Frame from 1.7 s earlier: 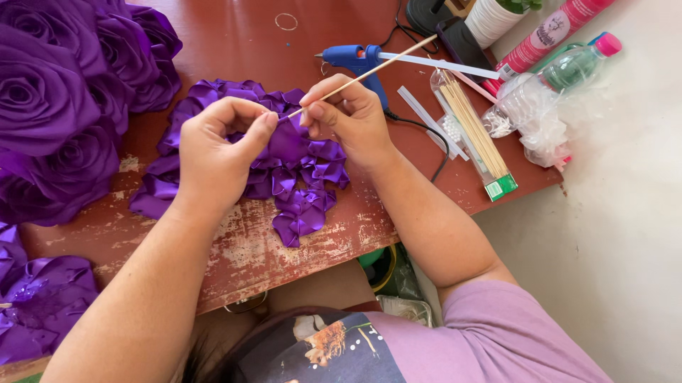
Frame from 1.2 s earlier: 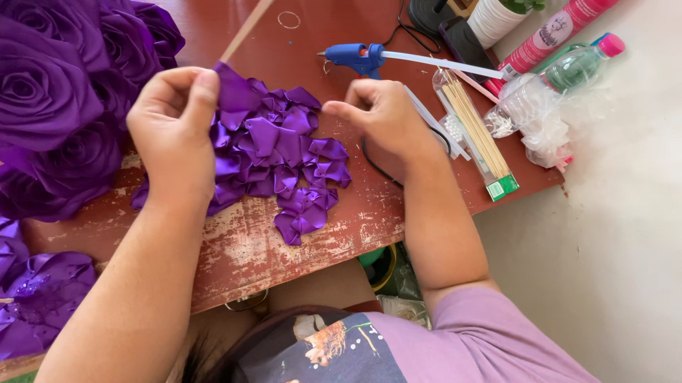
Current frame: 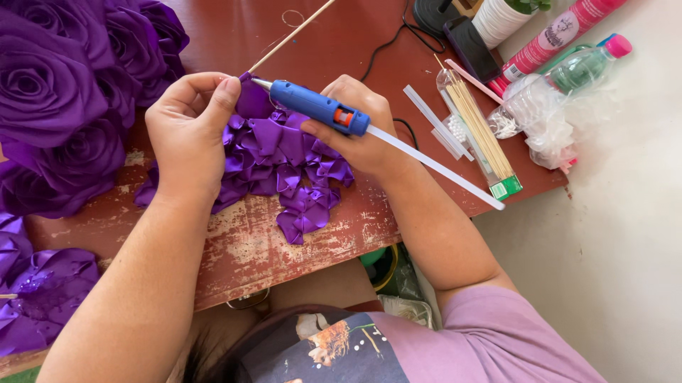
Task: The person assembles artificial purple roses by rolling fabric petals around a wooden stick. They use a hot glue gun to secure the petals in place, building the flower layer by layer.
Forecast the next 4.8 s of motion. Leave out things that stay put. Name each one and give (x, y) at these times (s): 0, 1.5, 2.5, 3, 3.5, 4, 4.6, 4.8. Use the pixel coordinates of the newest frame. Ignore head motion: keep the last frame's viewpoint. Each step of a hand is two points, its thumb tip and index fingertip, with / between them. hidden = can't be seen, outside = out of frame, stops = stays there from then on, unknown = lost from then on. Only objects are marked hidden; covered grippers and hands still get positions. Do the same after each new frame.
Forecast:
blue hot glue gun: (323, 109) (325, 98) (362, 54) stops
wooden stick: (293, 35) (261, 20) (262, 18) (337, 118) (318, 132) (319, 141) (330, 116) (340, 107)
purple satin petal: (252, 98) (238, 89) (226, 87) (274, 136) (283, 132) (280, 143) (287, 104) (298, 90)
left hand: (236, 80)/(233, 83) (215, 71)/(215, 74) (202, 68)/(200, 75) (268, 113)/(268, 108) (289, 123)/(283, 108) (292, 118)/(288, 116) (292, 121)/(301, 107) (284, 135)/(309, 97)
right hand: (301, 124)/(322, 118) (309, 109)/(331, 108) (341, 84)/(356, 90) (300, 114)/(289, 106) (312, 122)/(301, 120) (302, 134)/(298, 125) (315, 113)/(316, 99) (323, 100)/(325, 89)

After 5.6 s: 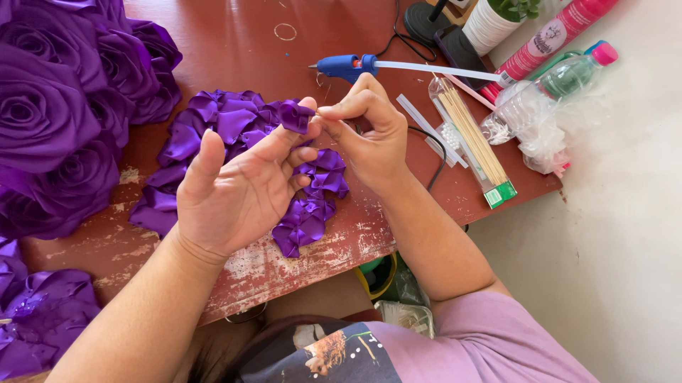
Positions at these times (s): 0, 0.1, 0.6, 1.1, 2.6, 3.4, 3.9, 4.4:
wooden stick: (339, 120) (339, 120) (339, 123) (339, 125) (318, 174) (319, 171) (320, 176) (320, 183)
purple satin petal: (295, 117) (295, 117) (296, 121) (300, 125) (302, 176) (305, 173) (306, 177) (281, 158)
left hand: (209, 133)/(312, 109) (206, 133)/(313, 108) (209, 134)/(314, 105) (224, 152)/(315, 104) (307, 177)/(296, 171) (305, 177)/(300, 154) (306, 178)/(297, 165) (284, 160)/(285, 152)
right hand: (318, 117)/(325, 114) (318, 116)/(325, 115) (317, 119)/(326, 124) (314, 119)/(327, 127) (312, 174)/(307, 169) (315, 176)/(315, 168) (315, 176)/(317, 169) (307, 182)/(308, 171)

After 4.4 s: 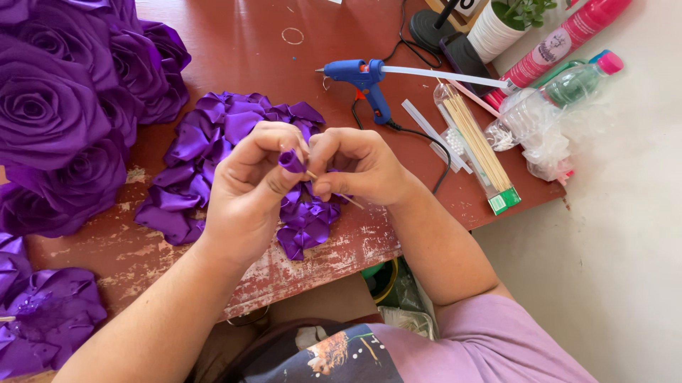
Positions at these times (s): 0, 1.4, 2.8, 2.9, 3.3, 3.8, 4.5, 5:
blue hot glue gun: (358, 73) (358, 73) (358, 73) (358, 73) (358, 73) (367, 65) (341, 110) (358, 98)
wooden stick: (330, 187) (329, 177) (292, 190) (299, 197) (283, 168) (272, 155) (266, 151) (265, 153)
purple satin petal: (292, 162) (293, 143) (289, 111) (300, 118) (253, 92) (227, 82) (219, 81) (207, 77)
purple satin petal: hidden hidden (324, 140) (326, 152) (288, 118) (266, 102) (257, 98) (255, 96)
left hand: (296, 164)/(297, 156) (305, 162)/(303, 148) (290, 140)/(292, 140) (296, 146)/(300, 146) (268, 121)/(262, 123) (248, 110)/(238, 116) (241, 109)/(232, 114) (228, 108)/(226, 110)
right hand: (317, 186)/(318, 175) (314, 186)/(326, 162) (327, 141)/(320, 134) (321, 136)/(316, 136) (361, 95)/(386, 106) (356, 90)/(368, 78) (322, 130)/(337, 124) (337, 114)/(347, 109)

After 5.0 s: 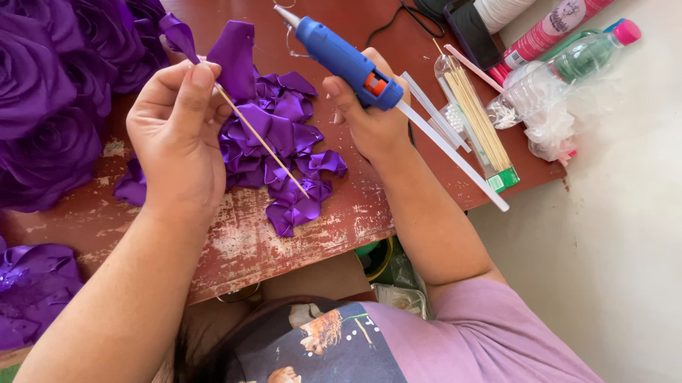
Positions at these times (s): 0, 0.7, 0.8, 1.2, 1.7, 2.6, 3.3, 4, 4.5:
blue hot glue gun: (348, 63) (394, 118) (388, 123) (375, 140) (352, 69) (329, 84) (302, 106) (337, 45) (333, 44)
wooden stick: (248, 124) (259, 179) (260, 183) (263, 184) (245, 124) (248, 118) (232, 109) (244, 112) (252, 111)
purple satin petal: (179, 36) (225, 73) (228, 77) (244, 86) (167, 26) (200, 44) (159, 30) (163, 28) (180, 38)
purple satin petal: (234, 60) (276, 124) (278, 128) (292, 140) (230, 51) (239, 54) (209, 39) (225, 45) (226, 45)
left hand: (205, 72)/(204, 75) (233, 117)/(239, 119) (236, 120)/(241, 119) (249, 131)/(245, 123) (200, 68)/(200, 69) (221, 79)/(212, 82) (195, 65)/(186, 73) (195, 63)/(203, 60) (215, 73)/(215, 67)
right hand: (326, 81)/(338, 78) (370, 135)/(364, 117) (368, 144)/(355, 118) (367, 159)/(352, 131) (343, 93)/(348, 77) (309, 100)/(328, 97) (286, 124)/(318, 121) (328, 59)/(342, 56) (284, 126)/(278, 108)

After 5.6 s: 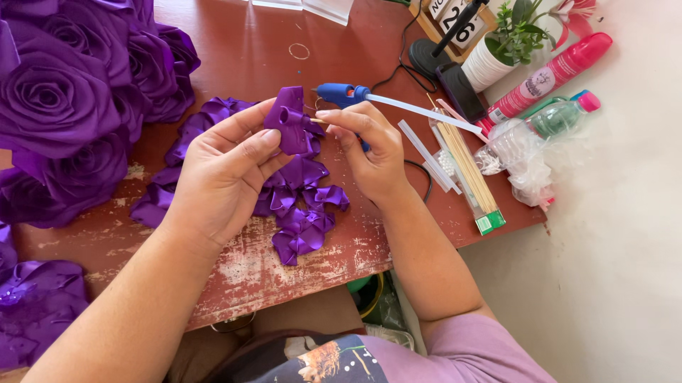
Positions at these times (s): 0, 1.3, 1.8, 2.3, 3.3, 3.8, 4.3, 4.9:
wooden stick: (332, 123) (324, 132) (319, 143) (322, 147) (312, 160) (314, 165) (314, 162) (305, 164)
purple satin petal: (290, 117) (276, 125) (276, 146) (277, 156) (274, 127) (277, 140) (271, 138) (261, 136)
purple satin petal: (289, 120) (274, 120) (279, 131) (292, 137) (293, 120) (296, 137) (293, 131) (287, 132)
left hand: (274, 138)/(279, 104) (286, 136)/(279, 130) (288, 140)/(282, 138) (294, 149)/(288, 142) (283, 143)/(298, 133) (287, 147)/(297, 142) (288, 149)/(272, 134) (275, 140)/(269, 133)
right hand: (337, 125)/(324, 116) (329, 134)/(317, 122) (320, 141)/(314, 130) (320, 147)/(318, 142) (305, 161)/(304, 149) (306, 163)/(305, 157) (307, 163)/(305, 153) (301, 164)/(299, 155)

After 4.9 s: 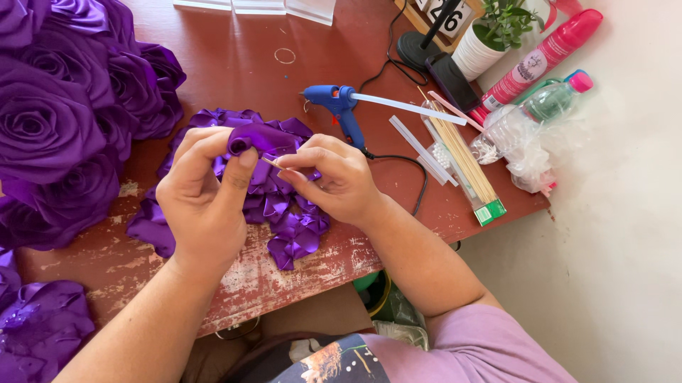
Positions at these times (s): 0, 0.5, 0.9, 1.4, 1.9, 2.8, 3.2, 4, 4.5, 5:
wooden stick: (286, 170) (297, 167) (305, 176) (311, 177) (310, 190) (296, 186) (292, 187) (300, 188) (228, 155) (267, 187)
purple satin petal: (239, 146) (259, 136) (269, 154) (277, 159) (281, 192) (268, 186) (264, 181) (274, 183) (152, 82) (237, 94)
purple satin petal: (264, 140) (280, 131) (288, 152) (287, 160) (285, 193) (271, 185) (268, 180) (278, 183) (160, 88) (240, 98)
purple satin petal: hidden hidden hidden hidden hidden hidden hidden hidden (295, 150) (290, 135)
left hand: (252, 150)/(246, 143) (261, 151)/(277, 137) (272, 162)/(287, 156) (270, 166)/(285, 159) (268, 177)/(291, 182) (275, 191)/(274, 181) (272, 181)/(273, 177) (286, 183)/(287, 170) (199, 128)/(197, 118) (251, 132)/(246, 128)
right hand: (283, 170)/(280, 162) (291, 165)/(290, 157) (292, 169)/(290, 166) (294, 175)/(294, 174) (295, 182)/(297, 189) (285, 188)/(283, 187) (283, 180)/(283, 181) (289, 173)/(288, 175) (292, 152)/(292, 141) (300, 141)/(302, 134)

